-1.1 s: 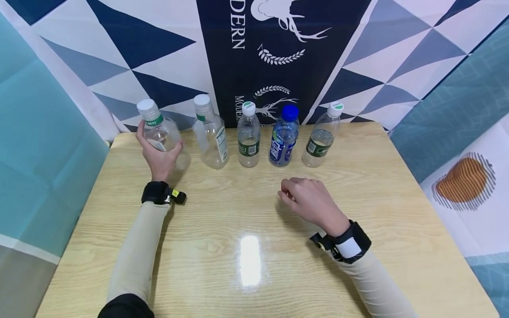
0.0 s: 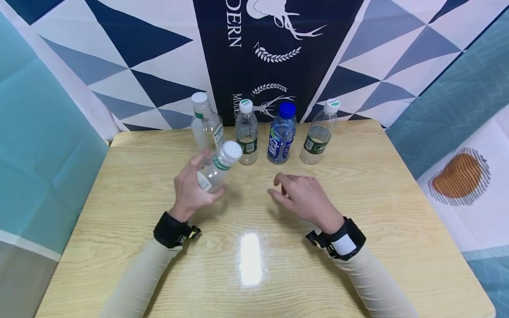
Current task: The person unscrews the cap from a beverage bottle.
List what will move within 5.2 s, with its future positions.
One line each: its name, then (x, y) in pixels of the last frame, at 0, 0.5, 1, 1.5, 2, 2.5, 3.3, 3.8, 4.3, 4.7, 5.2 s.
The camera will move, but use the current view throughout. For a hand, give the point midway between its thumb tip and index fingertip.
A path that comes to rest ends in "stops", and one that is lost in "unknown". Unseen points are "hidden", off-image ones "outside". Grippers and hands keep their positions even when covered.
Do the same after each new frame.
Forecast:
clear square bottle with green neck band: (208, 175) (250, 186) (245, 186) (243, 186) (242, 188) (242, 187) stops
white bottle cap: (231, 151) (285, 176) (293, 179) hidden hidden hidden (288, 175) (287, 174) (286, 172) (286, 171) hidden
left hand: (223, 170) (265, 183) (264, 183) (261, 183) (264, 187) (264, 186) (262, 186) stops
right hand: (281, 189) (287, 176) (298, 178) (307, 180) (305, 183) (303, 179) (297, 178) (299, 176) (301, 176) (297, 173) (300, 171)

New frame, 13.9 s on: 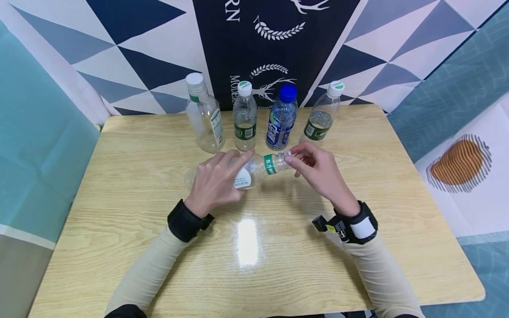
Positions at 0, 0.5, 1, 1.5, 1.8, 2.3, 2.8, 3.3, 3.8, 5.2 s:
clear square bottle with green neck band: (235, 171) (236, 171) (235, 169) (234, 169) (233, 169) (233, 169) (230, 167) (225, 162) (229, 164) (155, 126)
white bottle cap: (287, 158) (290, 161) (337, 160) (339, 179) (340, 180) (341, 180) hidden hidden hidden hidden
left hand: (257, 168) (257, 168) (256, 166) (256, 166) (254, 166) (255, 166) (253, 164) (246, 159) (248, 161) (161, 118)
right hand: (296, 155) (297, 161) (343, 161) (345, 179) (346, 180) (346, 180) (316, 167) (293, 169) (292, 171) (299, 165)

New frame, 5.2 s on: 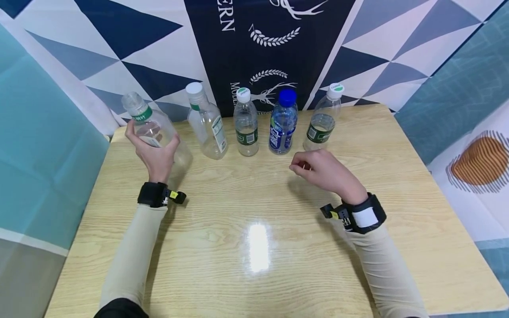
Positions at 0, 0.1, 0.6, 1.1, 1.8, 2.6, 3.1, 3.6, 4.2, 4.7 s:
clear square bottle with green neck band and white cap: (207, 126) (207, 126) (207, 126) (207, 126) (207, 126) (207, 126) (207, 126) (207, 124) (206, 126) (218, 145)
left hand: (164, 126) (164, 124) (165, 119) (166, 119) (166, 123) (199, 143) (211, 120) (215, 114) (215, 117) (229, 141)

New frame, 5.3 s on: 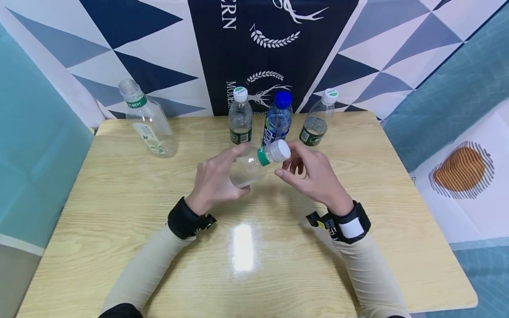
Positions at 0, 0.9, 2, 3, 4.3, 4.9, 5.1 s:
clear square bottle with green neck band and white cap: (248, 166) (236, 173) (238, 175) (235, 171) stops
right hand: (287, 160) (300, 163) (307, 167) (302, 162) stops

